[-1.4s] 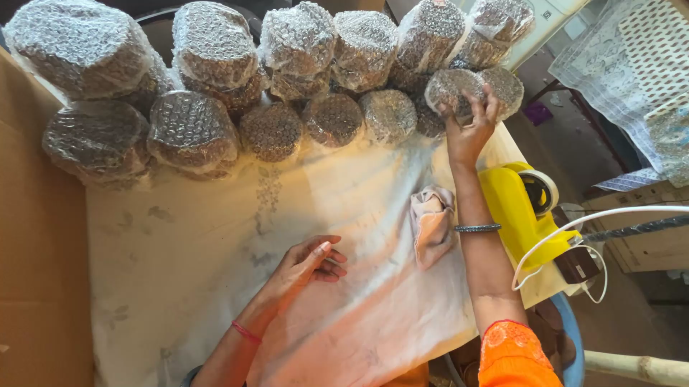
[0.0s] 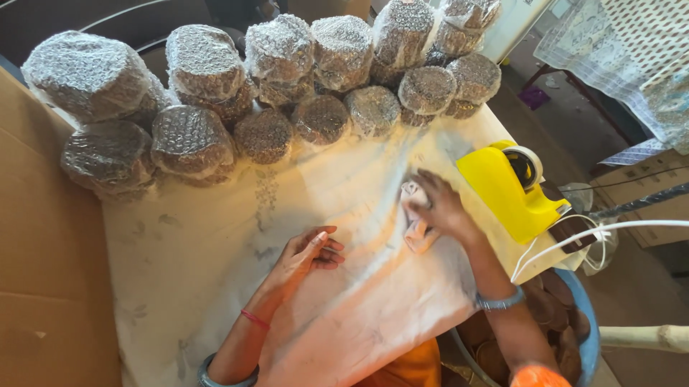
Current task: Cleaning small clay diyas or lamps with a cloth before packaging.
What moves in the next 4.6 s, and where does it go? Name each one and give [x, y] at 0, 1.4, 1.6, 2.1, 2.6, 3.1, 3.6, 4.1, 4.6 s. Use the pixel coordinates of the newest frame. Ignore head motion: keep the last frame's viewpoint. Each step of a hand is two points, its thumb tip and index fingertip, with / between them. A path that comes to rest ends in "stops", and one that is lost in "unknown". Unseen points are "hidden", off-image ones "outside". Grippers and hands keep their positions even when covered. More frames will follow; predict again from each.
pale pink cloth: [417, 215] [351, 193] [353, 189] [360, 170] [348, 160] [348, 171] [347, 181] [361, 186] [318, 196]
small brown diya bowl: hidden outside outside outside outside outside outside [295, 182] [305, 196]
left hand: [321, 233]/[335, 231] outside/[221, 320] outside outside outside outside outside [283, 174]/[293, 166] [289, 178]/[314, 181]
right hand: [408, 205]/[413, 176] [338, 182]/[335, 157] [340, 181]/[337, 157] [351, 169]/[351, 145] [345, 167]/[345, 146] [345, 173]/[345, 149] [339, 174]/[335, 154] [349, 176]/[357, 154] [309, 171]/[308, 156]

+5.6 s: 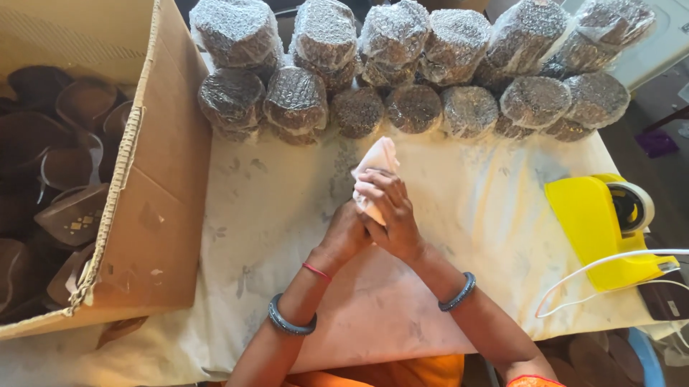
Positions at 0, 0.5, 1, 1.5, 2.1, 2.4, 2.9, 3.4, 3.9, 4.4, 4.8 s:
pale pink cloth: [376, 172] [394, 183] [395, 183] [412, 181] [399, 204] [388, 202] [365, 227] [374, 228] [347, 235] [372, 198] [389, 185]
small brown diya bowl: [373, 196] [375, 198] [373, 188] [375, 194] [375, 194] [367, 200] [355, 203] [365, 199] [350, 193] [365, 196] [367, 194]
left hand: [382, 223]/[385, 202] [392, 219]/[388, 186] [381, 227]/[383, 219] [380, 205]/[377, 184] [353, 188]/[352, 164] [345, 178]/[352, 164] [339, 176]/[364, 174] [368, 203]/[350, 157] [335, 173]/[368, 173] [348, 182]/[368, 168] [363, 193]/[348, 159]
right hand: [359, 205]/[358, 186] [395, 172]/[390, 165] [388, 182]/[393, 165] [419, 168]/[420, 162] [416, 171]/[397, 166] [409, 179]/[399, 169] [375, 215]/[362, 189] [379, 200]/[373, 178] [349, 244]/[351, 195] [378, 210]/[367, 192] [378, 199]/[373, 178]

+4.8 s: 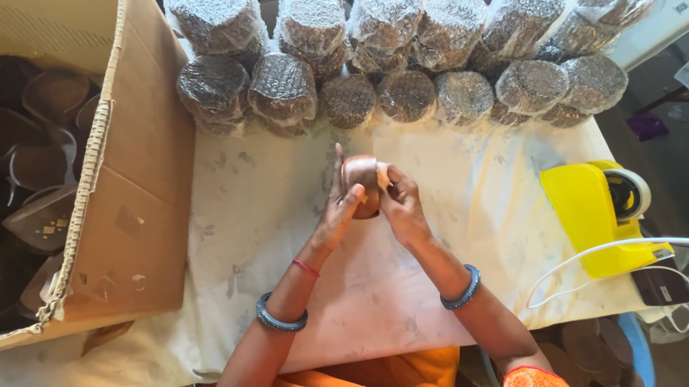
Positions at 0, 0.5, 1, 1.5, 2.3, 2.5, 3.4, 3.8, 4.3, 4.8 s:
pale pink cloth: [383, 176] [376, 180] [383, 183] [368, 191] [380, 183] [361, 187] [388, 178] [384, 179] [393, 177] [393, 175]
small brown diya bowl: [362, 186] [363, 189] [363, 189] [360, 190] [365, 184] [349, 184] [372, 207] [372, 210] [368, 199] [371, 201]
left hand: [357, 186]/[341, 149] [358, 187]/[343, 151] [361, 190]/[343, 148] [342, 175]/[365, 162] [362, 183]/[349, 151] [326, 164]/[354, 158] [374, 190]/[375, 168] [375, 192]/[377, 171] [373, 191]/[368, 164] [375, 191]/[374, 166]
right hand: [373, 190]/[367, 169] [374, 191]/[367, 172] [377, 198]/[369, 173] [368, 210]/[361, 187] [373, 192]/[368, 175] [362, 206]/[360, 187] [385, 186]/[385, 169] [388, 195]/[378, 178] [375, 179]/[386, 159] [384, 175]/[391, 157]

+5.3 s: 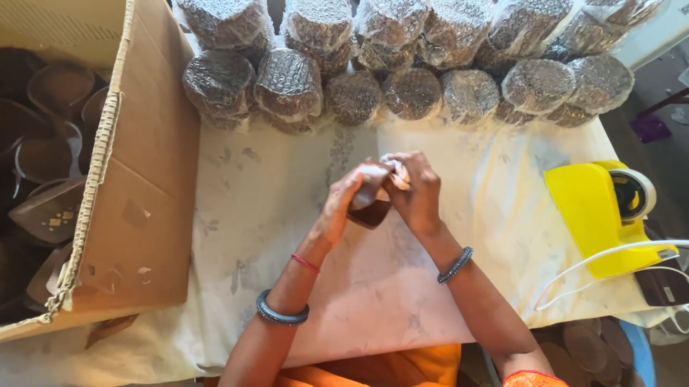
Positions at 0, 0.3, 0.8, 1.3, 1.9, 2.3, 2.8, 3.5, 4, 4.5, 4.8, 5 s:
pale pink cloth: [396, 174] [391, 173] [360, 212] [370, 216] [390, 174] [382, 194] [388, 183] [357, 203] [374, 189] [392, 174] [387, 190] [384, 161]
small brown diya bowl: [369, 197] [353, 184] [356, 184] [359, 183] [369, 198] [364, 198] [352, 180] [363, 192] [356, 182] [339, 178] [366, 194] [370, 199]
left hand: [356, 174]/[378, 167] [329, 160]/[355, 157] [344, 166]/[370, 161] [363, 189]/[347, 140] [369, 182]/[371, 166] [360, 183]/[376, 165] [314, 157]/[353, 153] [336, 164]/[365, 163] [347, 168]/[349, 146] [310, 154]/[341, 143] [355, 174]/[366, 157] [369, 182]/[379, 167]
right hand: [386, 174]/[391, 158] [387, 166]/[403, 149] [360, 210]/[350, 192] [367, 215]/[355, 188] [381, 179]/[388, 161] [376, 182]/[381, 168] [388, 173]/[399, 161] [358, 213]/[348, 195] [363, 215]/[352, 195] [405, 175]/[398, 159] [383, 180]/[378, 160] [382, 185]/[384, 166]

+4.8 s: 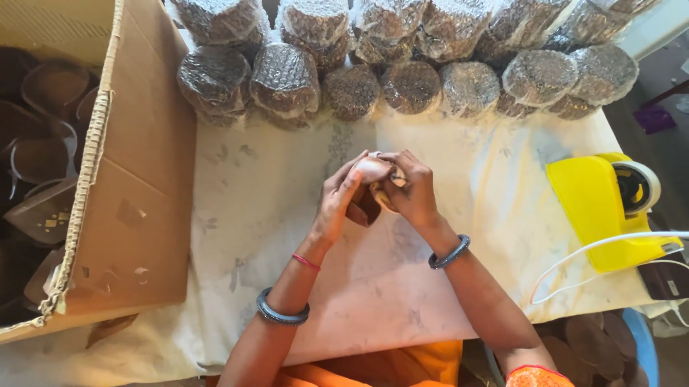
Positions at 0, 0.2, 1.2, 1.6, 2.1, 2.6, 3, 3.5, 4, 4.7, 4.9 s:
pale pink cloth: [388, 187] [385, 158] [376, 222] [389, 197] [385, 197] [366, 221] [366, 218] [394, 184] [394, 179] [368, 238] [361, 236]
small brown diya bowl: [367, 191] [370, 196] [346, 171] [364, 181] [344, 168] [360, 184] [360, 183] [339, 169] [368, 193] [361, 184] [363, 185]
left hand: [355, 171]/[366, 154] [370, 179]/[380, 164] [348, 172]/[339, 136] [342, 168]/[363, 160] [313, 155]/[335, 145] [351, 166]/[371, 161] [353, 166]/[360, 150] [309, 152]/[334, 137] [355, 170]/[379, 166] [353, 168]/[362, 150] [372, 179]/[363, 148]
right hand: [384, 176]/[379, 157] [382, 181]/[384, 162] [362, 214]/[352, 198] [378, 176]/[379, 158] [377, 176]/[380, 166] [368, 198]/[358, 170] [373, 195]/[362, 177] [414, 178]/[398, 168] [394, 172]/[394, 156] [364, 211]/[352, 197] [364, 215]/[360, 209]

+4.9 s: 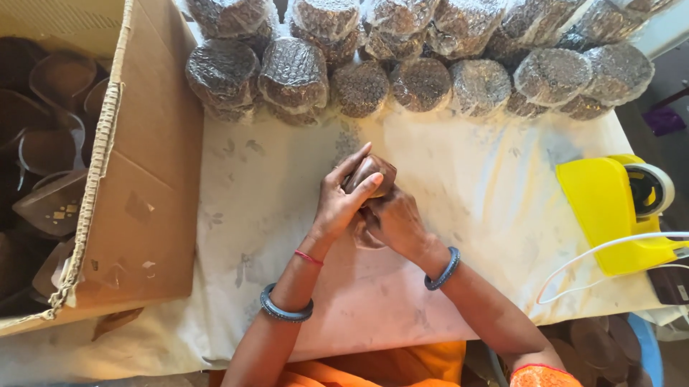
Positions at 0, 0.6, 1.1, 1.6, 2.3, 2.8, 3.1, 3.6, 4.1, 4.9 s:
pale pink cloth: [366, 234] [389, 192] [383, 235] [407, 200] [397, 195] [382, 240] [352, 237] [408, 184] [382, 169] [429, 153]
small brown diya bowl: [369, 183] [363, 187] [365, 182] [373, 186] [356, 165] [361, 174] [336, 165] [355, 178] [354, 184] [354, 162]
left hand: [379, 177]/[371, 146] [348, 160]/[373, 161] [359, 166]/[362, 140] [347, 157]/[374, 158] [340, 157]/[349, 133] [368, 175]/[352, 134] [313, 153]/[325, 136] [310, 155]/[332, 143] [342, 168]/[366, 159] [336, 163]/[339, 145]
right hand: [369, 213]/[366, 207] [397, 182]/[386, 173] [375, 210]/[365, 205] [390, 172]/[393, 157] [392, 173]/[397, 165] [367, 207]/[360, 195] [338, 225]/[332, 189] [424, 168]/[419, 157] [377, 192]/[379, 172] [457, 145]/[455, 133]

